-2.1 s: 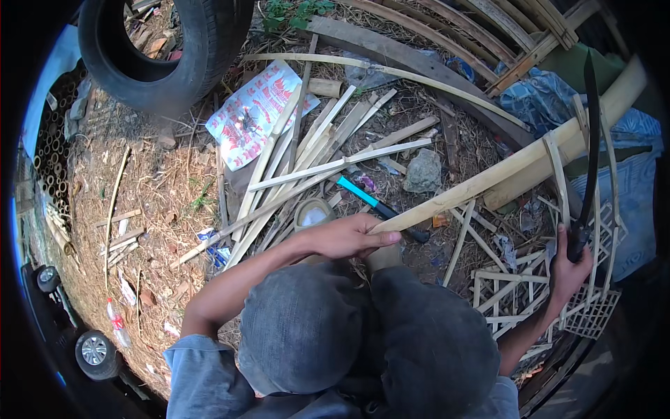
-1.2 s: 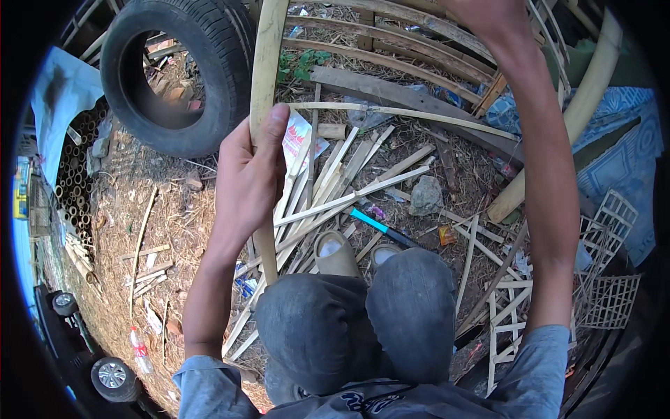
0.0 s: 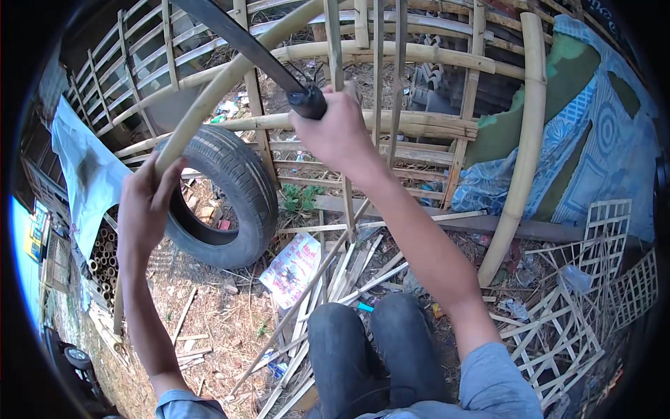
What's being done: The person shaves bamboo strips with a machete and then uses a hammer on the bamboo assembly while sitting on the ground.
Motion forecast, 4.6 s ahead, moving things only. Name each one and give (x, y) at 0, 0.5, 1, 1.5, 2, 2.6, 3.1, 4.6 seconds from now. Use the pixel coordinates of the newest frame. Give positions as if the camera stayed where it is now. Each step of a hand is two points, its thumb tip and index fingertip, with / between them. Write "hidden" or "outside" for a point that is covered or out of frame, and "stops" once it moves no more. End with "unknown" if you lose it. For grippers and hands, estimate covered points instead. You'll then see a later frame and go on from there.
black-handled machete: (267, 63) (396, 209) (396, 231) (450, 190) (327, 214) (445, 286) (438, 293) (395, 309)
bamboo frame with cross slats: (337, 73) (367, 234) (361, 250) (403, 266) (287, 270) (399, 272) (400, 266) (343, 296)
left hand: (179, 160)/(175, 163) (358, 250)/(335, 246) (351, 263)/(336, 254) (226, 193)/(218, 199) (176, 142)/(170, 149) (430, 247)/(441, 239) (394, 272)/(387, 280) (319, 303)/(308, 310)
right hand: (288, 113)/(300, 115) (402, 252)/(417, 258) (393, 259)/(406, 273) (436, 219)/(454, 212) (323, 248)/(330, 258) (427, 303)/(423, 314) (417, 315)/(411, 329) (390, 333)/(399, 343)

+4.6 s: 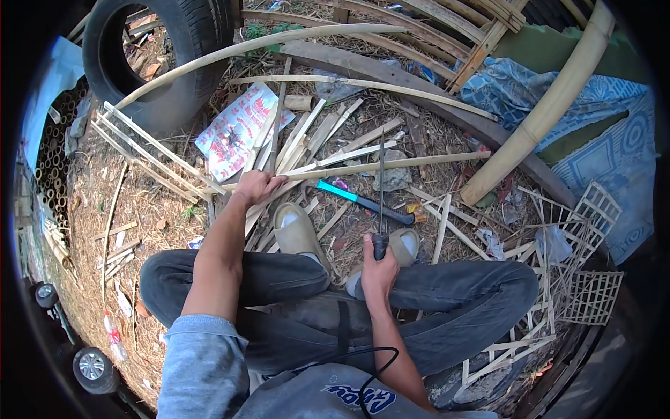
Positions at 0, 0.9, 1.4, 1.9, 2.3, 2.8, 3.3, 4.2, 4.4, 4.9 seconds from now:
black-handled machete: (381, 204) (425, 216) (406, 199) (405, 197) (405, 180) (408, 168) (406, 170) (410, 170) stops
bamboo frame with cross slats: (314, 175) (299, 212) (308, 190) (303, 201) (318, 195) (324, 193) (337, 190) (319, 195) stops
left hand: (283, 178)/(267, 187) (368, 207)/(351, 204) (371, 169)/(357, 175) (373, 175)/(348, 190) (369, 160)/(362, 177) (377, 156)/(373, 172) (382, 154)/(378, 171) (368, 160)/(364, 179) stops
right hand: (369, 236)/(376, 252) (404, 244)/(397, 254) (401, 235)/(401, 245) (394, 231)/(391, 252) (398, 218)/(400, 230) (420, 209)/(426, 218) (409, 210)/(412, 221) (405, 208)/(408, 218) (411, 208)/(414, 217) (411, 205)/(416, 215)

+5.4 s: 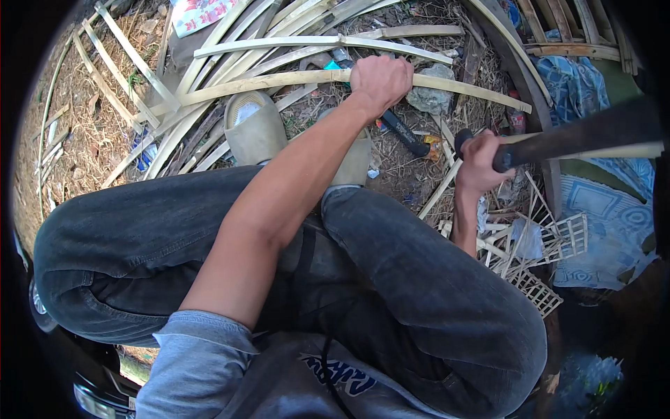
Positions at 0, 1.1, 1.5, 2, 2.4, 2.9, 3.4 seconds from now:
black-handled machete: (560, 141) (569, 99) (447, 95) (462, 90) (445, 81) (445, 76) (443, 97)
bamboo frame with cross slats: (319, 76) (306, 78) (331, 71) (354, 69) (355, 69) (345, 69) (353, 68)
right hand: (461, 133)/(455, 146) (501, 123)/(494, 138) (425, 140)/(424, 149) (437, 138)/(433, 151) (430, 126)/(429, 138) (432, 125)/(430, 135) (423, 140)/(424, 150)

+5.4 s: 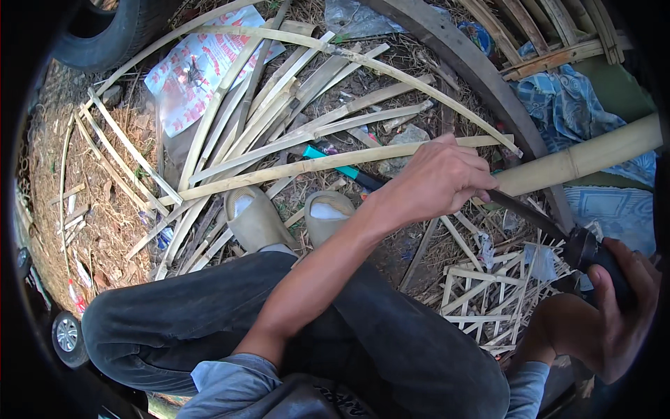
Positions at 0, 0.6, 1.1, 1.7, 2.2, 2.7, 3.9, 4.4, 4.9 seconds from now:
black-handled machete: (550, 228) (524, 206) (513, 205) (520, 172) (564, 206) (564, 209) (532, 195) (504, 181) (550, 252)
bamboo frame with cross slats: (319, 163) (319, 163) (319, 163) (319, 163) (302, 179) (303, 172) (309, 204) stops
left hand: (467, 190)/(488, 186) (450, 176)/(465, 171) (438, 175)/(451, 168) (438, 166)/(452, 163) (401, 154)/(403, 135) (382, 156)/(375, 144) (507, 218)/(525, 170) (497, 178)/(490, 179) (541, 256)/(554, 194)
right hand: (590, 284)/(613, 249) (555, 250)/(584, 218) (648, 269)/(626, 283) (649, 215)/(629, 226) (621, 216)/(611, 210) (630, 263)/(619, 258) (606, 267)/(599, 249) unknown

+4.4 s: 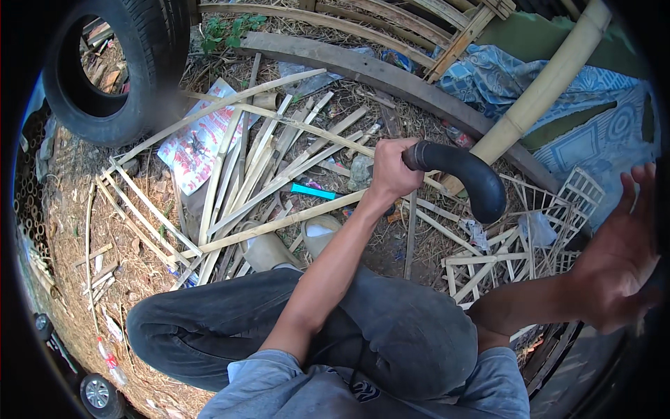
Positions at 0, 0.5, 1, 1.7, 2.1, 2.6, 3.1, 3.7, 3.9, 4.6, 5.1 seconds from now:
black-handled machete: (429, 157) (439, 175) (446, 174) (459, 171) (451, 168) (456, 169) (437, 133) (436, 210) (429, 182) (390, 172) (381, 173)
bamboo frame with cross slats: (298, 217) (298, 217) (298, 217) (298, 217) (298, 217) (298, 217) (298, 217) (275, 221) (280, 214) (282, 196) (276, 200)
left hand: (423, 157)/(418, 161) (460, 191)/(447, 143) (449, 175)/(430, 190) (461, 174)/(454, 175) (448, 171)/(445, 167) (456, 177)/(452, 171) (434, 172)/(429, 126) (341, 209)/(316, 209) (346, 200)/(318, 201) (344, 183)/(322, 183) (336, 176)/(319, 187)

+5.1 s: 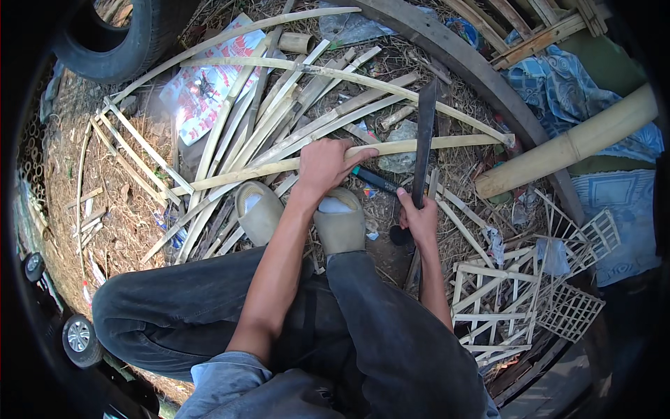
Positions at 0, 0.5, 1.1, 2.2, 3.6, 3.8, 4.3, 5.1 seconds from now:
black-handled machete: (423, 157) (457, 166) (482, 142) (510, 112) (425, 162) (424, 164) (423, 158) (414, 157)
bamboo frame with cross slats: (293, 164) (289, 169) (272, 188) (287, 241) (293, 170) (294, 170) (294, 168) (300, 174)
left hand: (372, 149)/(347, 157) (373, 165)/(353, 156) (355, 188)/(335, 178) (385, 228)/(366, 226) (368, 159)/(354, 156) (367, 159)/(358, 153) (362, 156)/(353, 156) (363, 165)/(349, 166)
right hand: (400, 191)/(403, 205) (418, 216)/(419, 228) (443, 177)/(442, 194) (492, 138)/(497, 151) (438, 180)/(415, 202) (438, 179)/(414, 201) (436, 175)/(410, 205) (424, 188)/(409, 217)

